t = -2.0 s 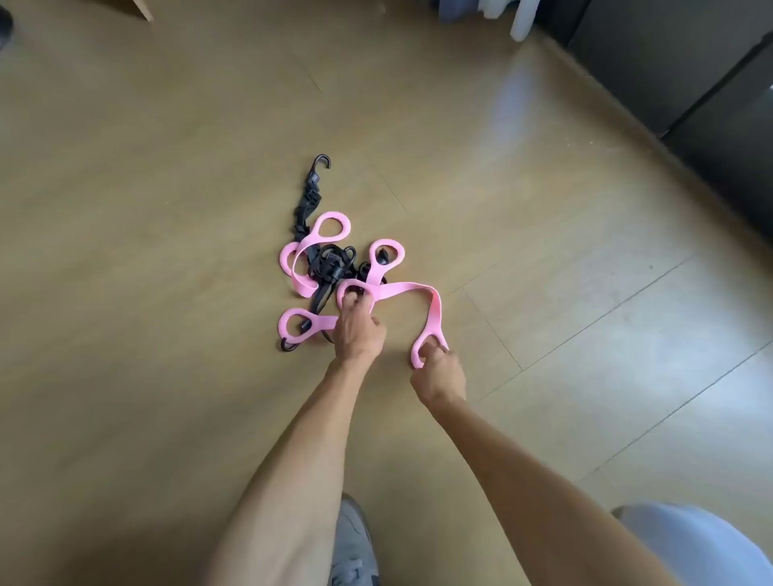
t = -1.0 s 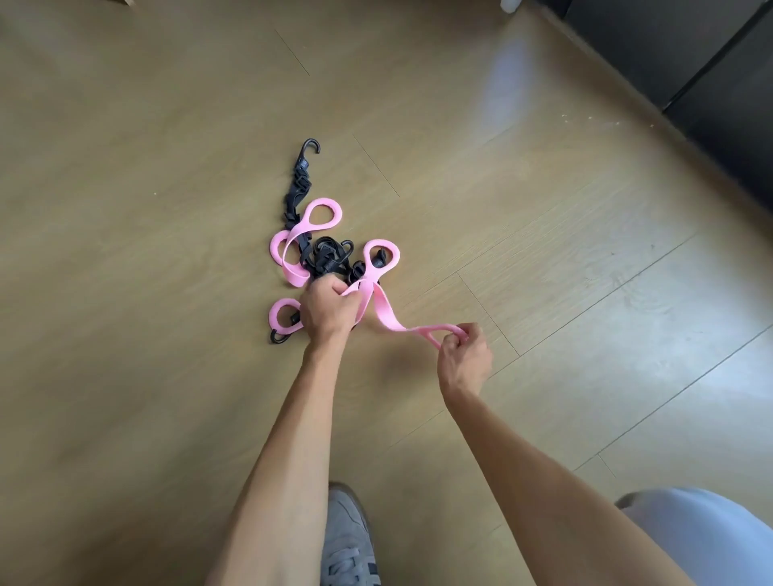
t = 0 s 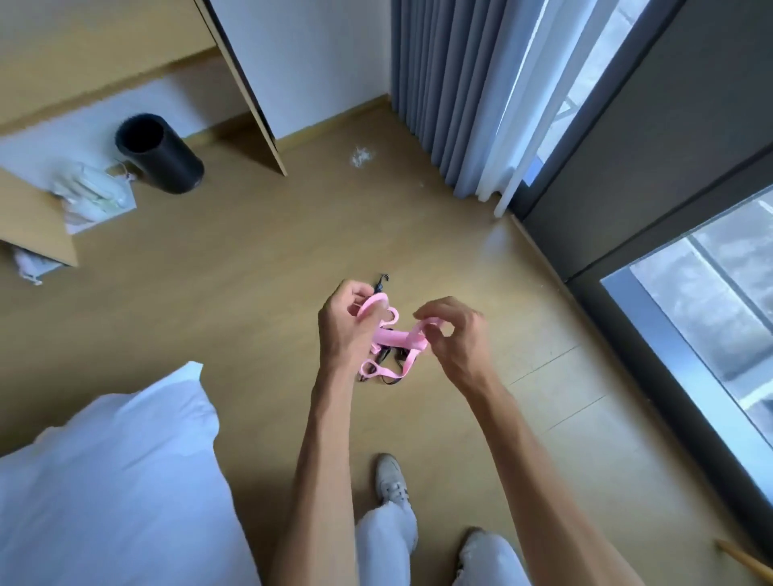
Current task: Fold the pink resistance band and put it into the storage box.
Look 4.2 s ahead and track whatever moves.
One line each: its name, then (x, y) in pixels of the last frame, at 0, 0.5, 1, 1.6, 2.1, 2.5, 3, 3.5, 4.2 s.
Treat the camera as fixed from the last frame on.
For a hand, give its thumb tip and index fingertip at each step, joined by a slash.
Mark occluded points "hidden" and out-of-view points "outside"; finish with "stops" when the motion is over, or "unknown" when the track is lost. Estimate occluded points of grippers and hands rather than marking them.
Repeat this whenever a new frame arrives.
pink figure-eight resistance band: (399, 338) outside hidden outside outside outside outside outside outside
left hand: (382, 305)/(379, 301) (161, 73)/(161, 6) unknown
right hand: (433, 331)/(417, 320) (195, 79)/outside outside outside outside outside outside outside outside

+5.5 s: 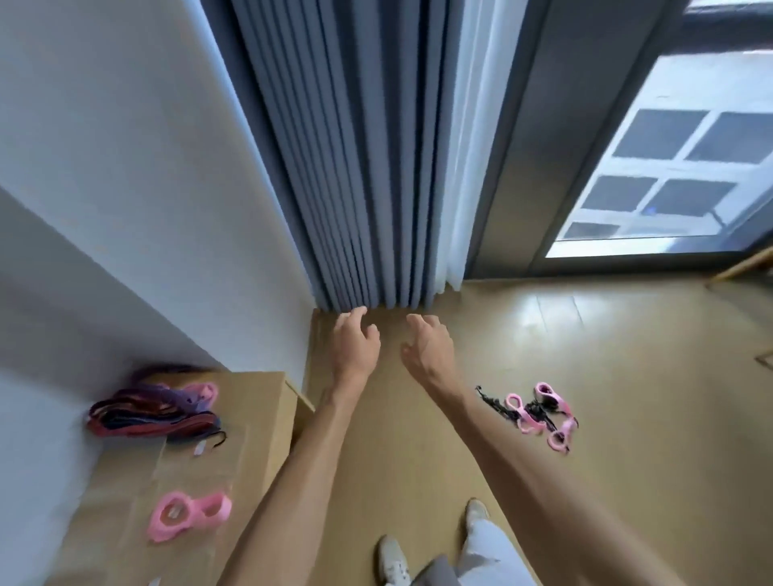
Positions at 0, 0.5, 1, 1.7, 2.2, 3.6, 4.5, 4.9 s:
pink figure-eight resistance band: (522, 413) (522, 413) (522, 413) (522, 413) (527, 415) (633, 372) (644, 280) (638, 244)
left hand: (369, 325)/(364, 309) (599, 330)/(589, 311) (646, 349)/(640, 337) (585, 403)/(580, 404) (550, 424)/(546, 422) (647, 365)/(650, 357) (644, 250)/(649, 249) (623, 209)/(633, 216)
right hand: (410, 345)/(411, 323) (666, 350)/(658, 327) (693, 369)/(688, 363) (605, 414)/(604, 414) (565, 435)/(562, 432) (645, 367)/(640, 370) (688, 265)/(680, 270) (673, 214)/(665, 216)

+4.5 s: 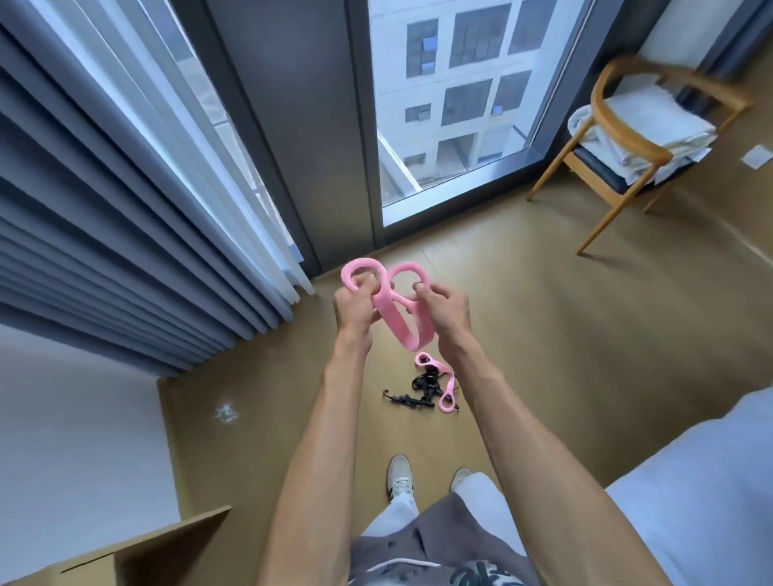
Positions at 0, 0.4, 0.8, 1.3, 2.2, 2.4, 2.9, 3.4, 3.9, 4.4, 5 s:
pink figure-eight resistance band: (394, 308) (360, 285) (311, 310) (163, 505) outside outside outside outside outside outside hidden
left hand: (375, 282)/(379, 280) (318, 260)/(338, 258) (300, 285)/(315, 286) (122, 521)/(122, 520) outside outside outside outside outside (83, 517)/(86, 493) (383, 340)/(382, 325)
right hand: (415, 292)/(410, 299) (364, 255)/(360, 258) (301, 289)/(304, 286) (161, 539)/(188, 523) outside outside outside outside outside (132, 521)/(127, 471) (421, 350)/(419, 319)

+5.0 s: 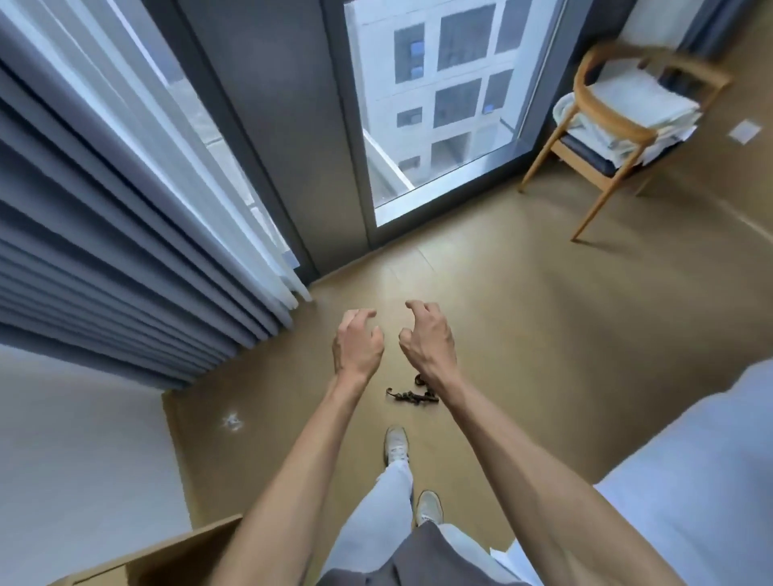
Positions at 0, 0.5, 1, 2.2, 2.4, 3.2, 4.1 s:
pink figure-eight resistance band: (447, 366) (447, 366) (447, 366) (451, 364) (446, 358) (463, 278) (319, 240)
left hand: (375, 328)/(373, 314) (453, 288)/(454, 281) (451, 325)/(452, 321) (425, 357)/(422, 356) (428, 346)/(428, 344) (464, 270)/(463, 269) (276, 207)/(272, 198)
right hand: (412, 335)/(409, 306) (492, 297)/(493, 282) (484, 339)/(481, 333) (454, 385)/(455, 382) (453, 371)/(455, 370) (466, 274)/(461, 261) (331, 244)/(333, 261)

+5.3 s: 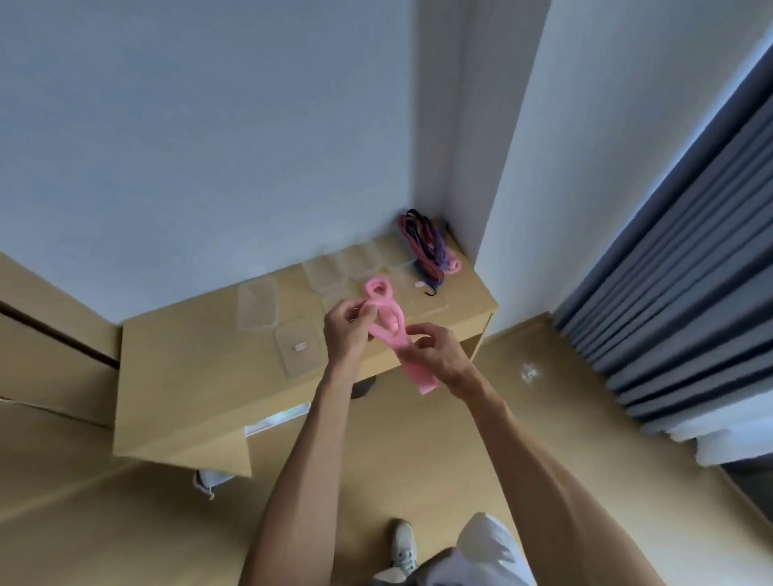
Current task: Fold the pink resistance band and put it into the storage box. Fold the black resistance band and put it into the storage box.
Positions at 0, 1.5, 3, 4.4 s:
pink figure-eight resistance band: (400, 342) (378, 279) (430, 302) hidden
left hand: (372, 311)/(373, 308) (364, 274)/(368, 272) (662, 412)/(664, 388) outside
right hand: (395, 347)/(405, 333) (390, 287)/(389, 285) (665, 465)/(712, 450) outside

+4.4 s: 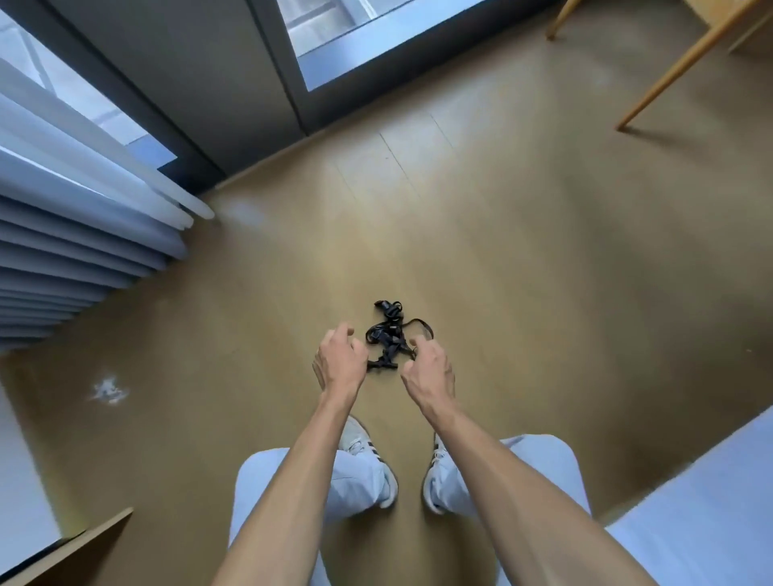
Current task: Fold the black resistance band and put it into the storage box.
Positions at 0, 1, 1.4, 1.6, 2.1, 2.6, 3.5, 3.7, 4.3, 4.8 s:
black resistance band with hooks: (384, 361) (372, 359) (373, 354) (380, 323) (379, 336) (366, 329) (265, 355) (120, 450) hidden hidden
left hand: (352, 342)/(352, 332) (349, 359)/(344, 361) (368, 349)/(362, 347) (381, 335)/(384, 328) (371, 329)/(378, 328) (343, 307)/(342, 303) (241, 266)/(252, 251) outside unknown
right hand: (417, 364)/(411, 343) (400, 353)/(396, 346) (389, 350)/(386, 344) (380, 324)/(378, 331) (377, 325)/(377, 323) (406, 308)/(404, 313) (254, 269)/(251, 301) outside/(33, 361) unknown

